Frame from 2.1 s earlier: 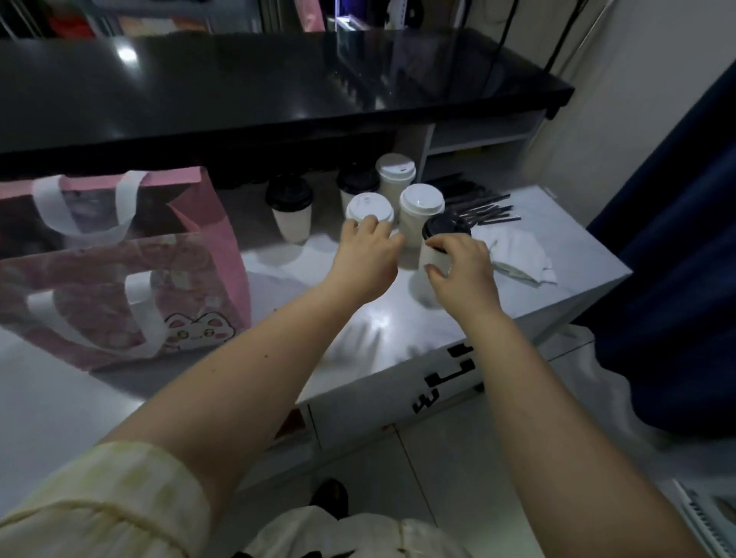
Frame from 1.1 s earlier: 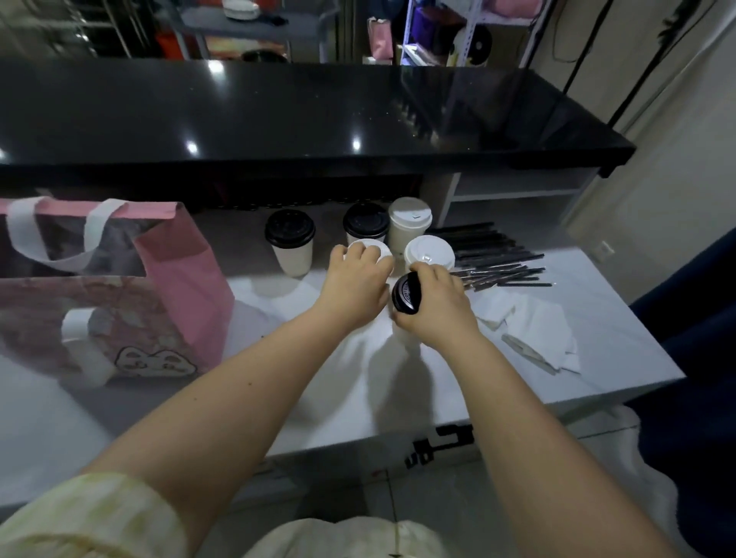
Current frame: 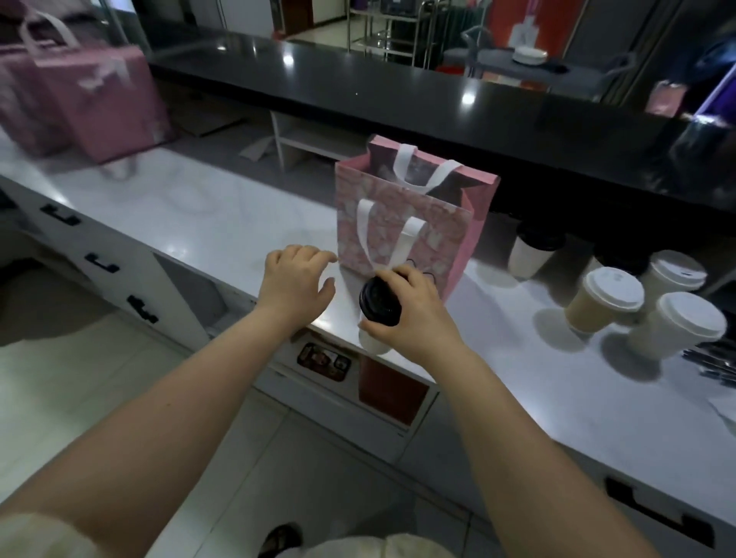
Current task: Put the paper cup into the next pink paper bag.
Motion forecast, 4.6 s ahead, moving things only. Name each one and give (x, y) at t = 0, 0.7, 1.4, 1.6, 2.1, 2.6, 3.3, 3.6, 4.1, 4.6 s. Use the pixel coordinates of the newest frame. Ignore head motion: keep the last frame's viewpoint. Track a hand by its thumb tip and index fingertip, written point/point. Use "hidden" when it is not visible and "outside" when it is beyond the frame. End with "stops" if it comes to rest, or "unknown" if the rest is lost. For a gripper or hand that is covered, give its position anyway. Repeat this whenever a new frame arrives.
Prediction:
white paper cup with black lid: (378, 315) (357, 122) (406, 122) (416, 120) (397, 145) (404, 203) (400, 213) (395, 199) (384, 216) (383, 215)
pink paper bag with cat print and white handles: (411, 224) (411, 224) (408, 227) (407, 227) (405, 237) (403, 242) (398, 242) (396, 237) (395, 243) (393, 245)
left hand: (329, 280)/(330, 259) (305, 145)/(315, 129) (379, 157)/(382, 151) (379, 155)/(391, 153) (378, 181)/(411, 137) (358, 203)/(405, 143) (362, 201)/(399, 138) (357, 196)/(395, 137) (355, 196)/(391, 139) (351, 195)/(390, 142)
right hand: (360, 321)/(377, 265) (348, 128)/(373, 76) (405, 118)/(424, 85) (408, 130)/(431, 88) (387, 164)/(406, 116) (391, 212)/(407, 181) (389, 227)/(403, 196) (384, 208)/(409, 180) (375, 228)/(390, 194) (366, 231)/(371, 199)

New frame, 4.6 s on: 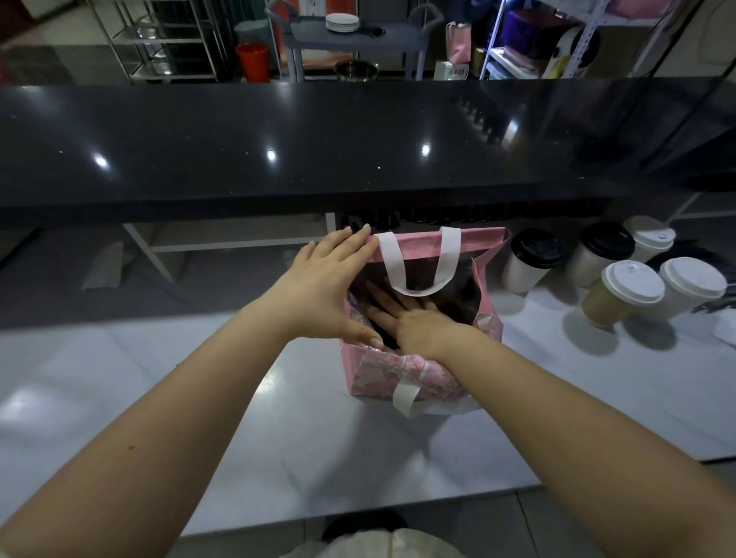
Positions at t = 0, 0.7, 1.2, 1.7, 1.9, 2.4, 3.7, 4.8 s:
white paper cup with black lid: (401, 317) (417, 322) stops
brown paper cup with white lid: (620, 295) (620, 295) (620, 295) (620, 295) (620, 295) (620, 295) (620, 291) (531, 212)
pink paper bag with cat print and white handles: (420, 345) (420, 338) (422, 322) (417, 317) (417, 317) (417, 317) (417, 317) (439, 325)
left hand: (381, 340)/(378, 232) (383, 302)/(373, 224) (375, 278)/(370, 221) (411, 321)/(409, 272) (517, 382)/(519, 333) (654, 375)/(653, 335) (589, 291)/(578, 268) (436, 264)/(424, 238)
right hand: (378, 343)/(358, 297) (387, 313)/(380, 275) (408, 289)/(400, 275) (529, 332)/(512, 310) (626, 394)/(600, 363) (718, 393)/(701, 358) (624, 305)/(624, 260) (521, 217)/(515, 142)

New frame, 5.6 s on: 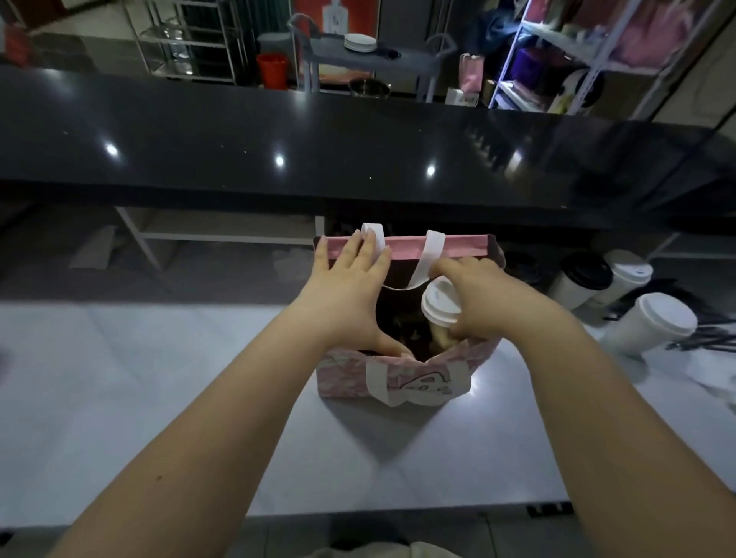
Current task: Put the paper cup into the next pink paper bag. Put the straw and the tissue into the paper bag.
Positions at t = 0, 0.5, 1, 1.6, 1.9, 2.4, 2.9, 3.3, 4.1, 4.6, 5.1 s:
brown paper cup with white lid: (443, 313) (426, 311) (434, 323) (433, 329) (429, 331) (446, 333) hidden hidden hidden hidden hidden
pink paper bag with cat print and white handles: (403, 345) (406, 350) (409, 348) (416, 356) (412, 357) (412, 343) (446, 348) stops
left hand: (411, 352)/(389, 240) (424, 350)/(394, 241) (416, 334)/(382, 233) (434, 368)/(407, 253) (432, 349)/(397, 246) (432, 335)/(410, 241) (637, 398)/(619, 352) outside outside/(727, 354) (692, 326)/(680, 315) (672, 316)/(661, 303)
right hand: (451, 332)/(429, 273) (445, 325)/(420, 270) (443, 354)/(426, 264) (451, 347)/(426, 298) (424, 345)/(419, 299) (439, 311)/(427, 279) (700, 440)/(684, 403) outside outside (729, 322)/(708, 315) (676, 309)/(670, 304)

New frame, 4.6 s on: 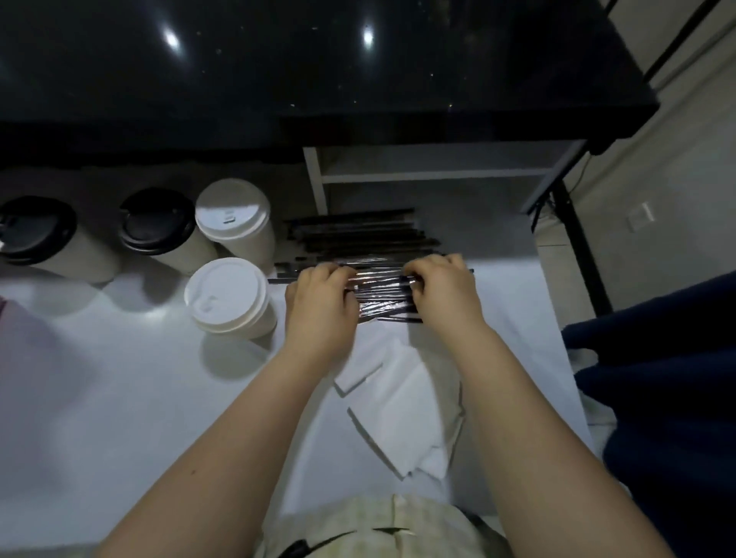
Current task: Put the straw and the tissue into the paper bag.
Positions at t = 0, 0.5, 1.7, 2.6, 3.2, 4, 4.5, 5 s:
wrapped black straws: hidden (386, 260) (399, 229) (329, 303) outside outside outside outside
left hand: (347, 293)/(350, 273) (338, 274)/(338, 253) (338, 276)/(339, 244) (235, 330)/(226, 288) outside outside outside outside
right hand: (421, 281)/(406, 269) (379, 258)/(380, 250) (410, 240)/(416, 250) (320, 298)/(315, 308) outside outside outside unknown

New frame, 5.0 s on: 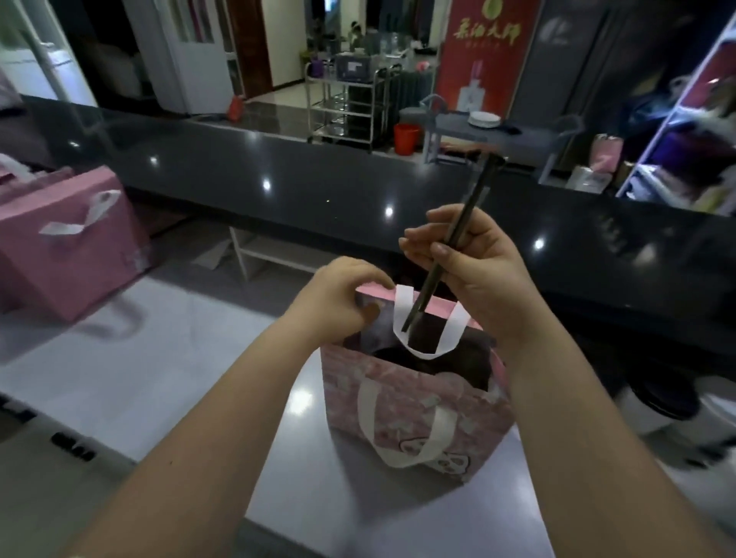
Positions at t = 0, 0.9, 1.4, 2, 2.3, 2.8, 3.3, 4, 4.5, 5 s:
pink paper bag with cat print and white handles: (414, 385) (424, 391) (428, 387) (425, 392) (441, 400) stops
wrapped black straws: (451, 244) (466, 276) (433, 310) hidden hidden hidden hidden hidden hidden hidden
left hand: (375, 305)/(388, 288) (383, 352)/(406, 280) (385, 352)/(404, 276) (380, 323)/(397, 284) (418, 324)/(433, 297) outside outside outside outside outside
right hand: (430, 249)/(425, 221) (444, 283)/(435, 265) (415, 316)/(402, 302) (414, 343)/(411, 319) (461, 344)/(453, 323) outside outside outside outside outside

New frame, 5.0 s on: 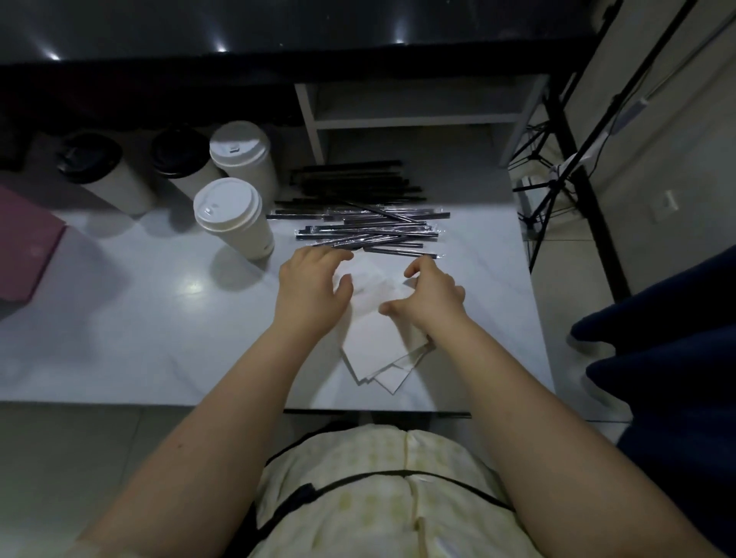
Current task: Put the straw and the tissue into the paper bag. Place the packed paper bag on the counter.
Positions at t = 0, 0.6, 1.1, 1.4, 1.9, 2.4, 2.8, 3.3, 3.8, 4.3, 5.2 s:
pink paper bag with cat print and white handles: (23, 244) (23, 244) (23, 244) (23, 244) (23, 244) outside (59, 249) (94, 255) (92, 242) (104, 246) (109, 230)
white tissue: (377, 320) (379, 302) (273, 298) (72, 391) outside outside outside outside outside hidden hidden
left hand: (346, 276)/(347, 256) (337, 273)/(338, 249) (228, 317)/(220, 285) (38, 408)/(17, 371) outside outside outside outside outside outside outside
right hand: (378, 302)/(407, 276) (385, 289)/(397, 279) (283, 283)/(262, 278) (80, 354)/(56, 354) outside outside outside outside outside outside outside

